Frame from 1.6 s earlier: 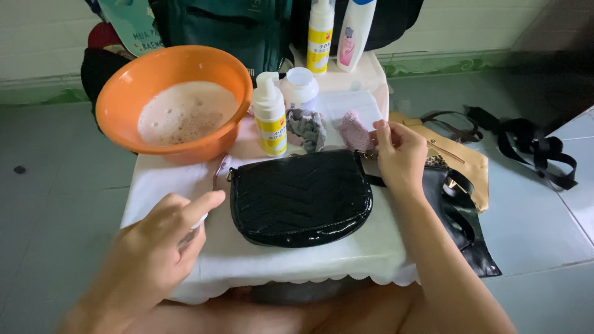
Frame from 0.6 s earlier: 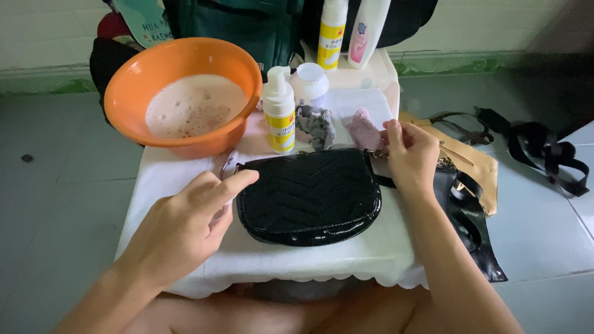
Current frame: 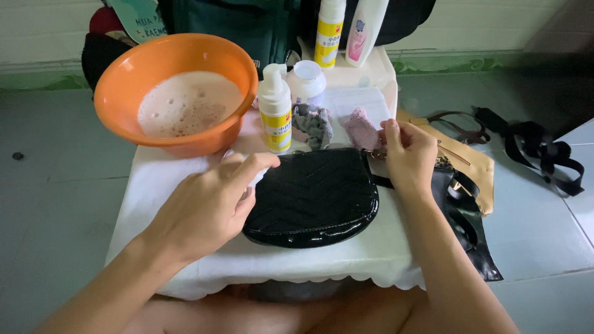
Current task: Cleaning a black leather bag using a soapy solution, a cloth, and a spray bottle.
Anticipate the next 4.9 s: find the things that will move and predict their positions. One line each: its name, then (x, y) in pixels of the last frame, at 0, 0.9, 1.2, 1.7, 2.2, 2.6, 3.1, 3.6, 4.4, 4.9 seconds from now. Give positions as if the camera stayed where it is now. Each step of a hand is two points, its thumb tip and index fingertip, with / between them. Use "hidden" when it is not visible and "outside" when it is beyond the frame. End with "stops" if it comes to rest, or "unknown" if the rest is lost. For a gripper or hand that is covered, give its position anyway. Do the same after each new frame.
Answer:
small clear spray bottle: (253, 183) (332, 157) (341, 164) (333, 182) (319, 190) (162, 172) (151, 196) stops
left hand: (245, 192)/(274, 156) (325, 166)/(355, 135) (334, 174)/(365, 144) (335, 191)/(365, 162) (329, 194)/(354, 171) (204, 159)/(182, 127) (168, 169)/(106, 131) (261, 219)/(231, 187) (250, 200)/(231, 173) (246, 200)/(229, 174)
right hand: (390, 126)/(385, 127) (389, 127)/(382, 128) (388, 127)/(382, 129) (388, 128)/(382, 130) (387, 127)/(381, 130) (384, 126)/(380, 129) (375, 128)/(374, 116) (308, 133)/(315, 104) (274, 98)/(263, 93) (274, 83)/(268, 80)

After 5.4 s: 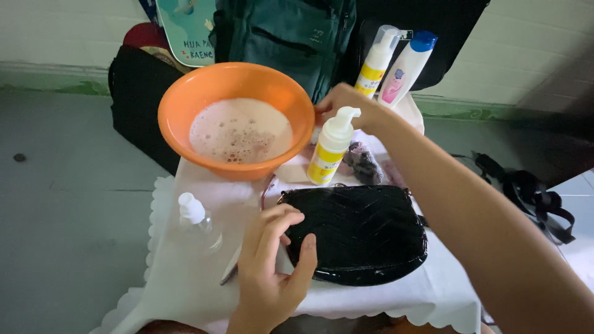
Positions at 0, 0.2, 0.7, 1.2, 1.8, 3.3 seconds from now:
small pale pink rag: hidden (326, 115) (348, 109) (378, 102) (357, 277) outside
left hand: (311, 244)/(302, 217) (310, 243)/(300, 218) (307, 242)/(298, 218) (303, 243)/(293, 221) (345, 296)/(350, 271) outside
right hand: (318, 121)/(311, 116) (352, 121)/(317, 113) (319, 120)/(306, 120) (385, 91)/(390, 82) (382, 272)/(373, 257) outside/(472, 332)

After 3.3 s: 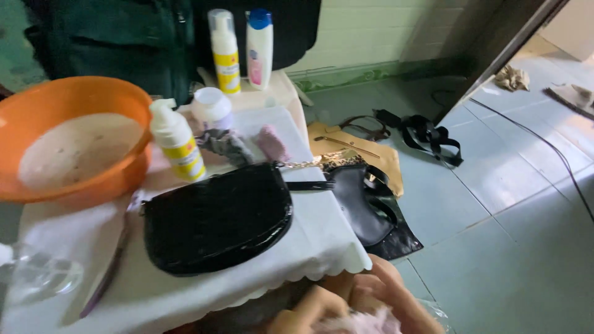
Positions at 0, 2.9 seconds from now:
mauve knitted cloth: (272, 143) (291, 236)
left hand: (342, 330)/(336, 314) outside/(221, 307)
right hand: (368, 273)/(358, 260) (223, 263)/(229, 238)

